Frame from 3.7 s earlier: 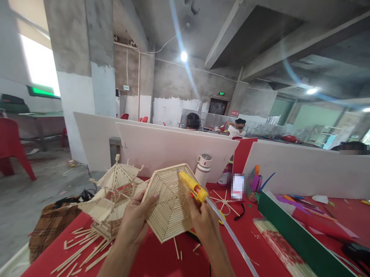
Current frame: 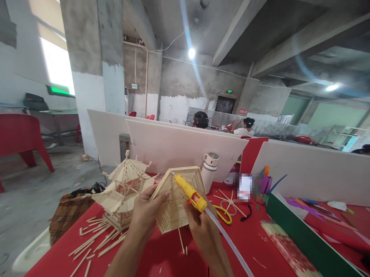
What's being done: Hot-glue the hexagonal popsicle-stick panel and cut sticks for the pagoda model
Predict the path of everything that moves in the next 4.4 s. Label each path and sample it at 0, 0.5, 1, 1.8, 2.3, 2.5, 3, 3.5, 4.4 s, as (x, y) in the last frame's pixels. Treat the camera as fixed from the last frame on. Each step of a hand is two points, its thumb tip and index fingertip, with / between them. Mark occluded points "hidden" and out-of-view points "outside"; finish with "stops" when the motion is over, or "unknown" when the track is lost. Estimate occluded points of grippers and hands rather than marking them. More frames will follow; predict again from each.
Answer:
hexagonal wooden stick panel: (178, 199) (178, 199) (177, 200) (180, 201) (176, 222) (171, 227) (163, 226) stops
yellow hot glue gun: (190, 193) (190, 193) (195, 190) (209, 188) (213, 200) (203, 203) (191, 202) (190, 203) (202, 201)
left hand: (171, 193)/(167, 186) (171, 193)/(168, 186) (171, 192)/(167, 186) (172, 195)/(169, 186) (165, 215)/(161, 200) (160, 220)/(156, 204) (152, 220)/(148, 207) (153, 220)/(148, 209) (152, 222)/(147, 211)
right hand: (187, 201)/(186, 196) (187, 201)/(187, 196) (190, 199)/(190, 196) (203, 194)/(203, 192) (211, 207)/(204, 218) (202, 212)/(198, 227) (189, 208)/(186, 225) (188, 210)/(187, 229) (198, 206)/(193, 216)

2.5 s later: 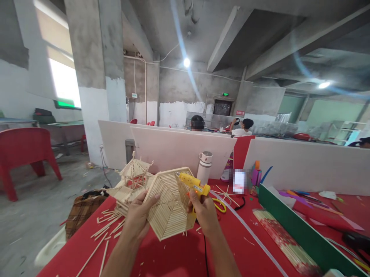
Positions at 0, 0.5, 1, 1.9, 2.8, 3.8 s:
hexagonal wooden stick panel: (171, 203) (165, 204) (164, 205) (165, 206) (163, 206) (161, 205)
yellow hot glue gun: (194, 185) (186, 187) (185, 189) (195, 187) (184, 192) (184, 195)
left hand: (162, 196)/(159, 189) (156, 199)/(153, 192) (157, 200)/(153, 195) (156, 201)/(152, 196) stops
right hand: (192, 190)/(190, 203) (184, 191)/(183, 204) (183, 193)/(183, 208) (191, 190)/(189, 199) (180, 198)/(181, 212) (181, 200)/(181, 213)

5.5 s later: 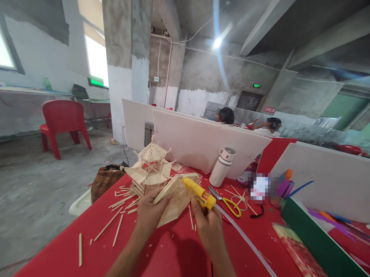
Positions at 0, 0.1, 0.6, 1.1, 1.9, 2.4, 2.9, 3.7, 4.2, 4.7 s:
yellow hot glue gun: hidden (201, 193) (217, 191) (215, 193) (215, 195) (209, 198) (215, 197) stops
left hand: (172, 195)/(170, 190) (172, 195)/(171, 191) (172, 197)/(172, 193) (173, 198)/(173, 193) (172, 199)/(173, 195) (172, 199)/(173, 195) (172, 199)/(174, 194) (172, 199)/(174, 196) stops

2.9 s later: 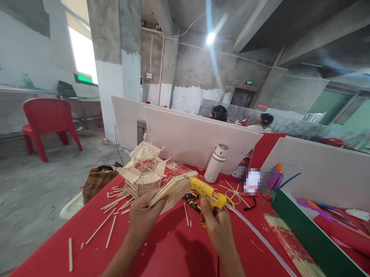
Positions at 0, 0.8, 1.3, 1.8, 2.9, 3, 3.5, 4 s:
yellow hot glue gun: (208, 193) (209, 193) (209, 193) (209, 193) (211, 191) (211, 191) (205, 187) (196, 182)
left hand: (165, 198)/(167, 192) (164, 198)/(167, 194) (165, 198)/(167, 195) (164, 199)/(166, 196) (163, 199)/(164, 194) (163, 199)/(164, 194) (163, 196)/(163, 191) (160, 192)/(159, 189)
right hand: (204, 199)/(202, 215) (204, 199)/(203, 213) (205, 199)/(205, 215) (205, 200)/(205, 215) (205, 199)/(204, 212) (205, 199)/(203, 211) (202, 192)/(199, 203) (193, 186)/(192, 198)

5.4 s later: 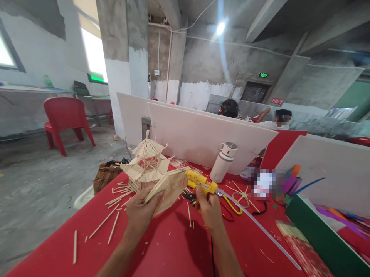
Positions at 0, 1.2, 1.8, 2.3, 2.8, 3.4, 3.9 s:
hexagonal wooden stick panel: (168, 190) (169, 190) (167, 190) (168, 192) (176, 199) (182, 206) (186, 194)
yellow hot glue gun: (201, 182) (206, 180) (197, 184) (192, 187) (217, 182) (219, 181) (227, 181)
left hand: (161, 193)/(159, 188) (162, 192)/(160, 188) (161, 192)/(160, 188) (162, 193)/(161, 189) (169, 198)/(169, 196) (171, 194)/(167, 190) (173, 207)/(174, 196)
right hand: (197, 187)/(197, 199) (201, 185)/(199, 194) (195, 189)/(195, 202) (188, 194)/(189, 211) (200, 190)/(206, 189) (204, 190)/(205, 183) (210, 186)/(213, 183)

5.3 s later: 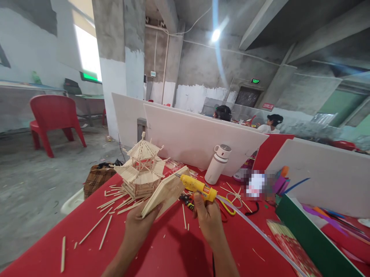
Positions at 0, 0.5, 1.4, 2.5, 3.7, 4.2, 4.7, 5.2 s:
yellow hot glue gun: (198, 188) (203, 184) hidden (206, 184) (205, 183) (200, 187) (207, 185) (218, 182)

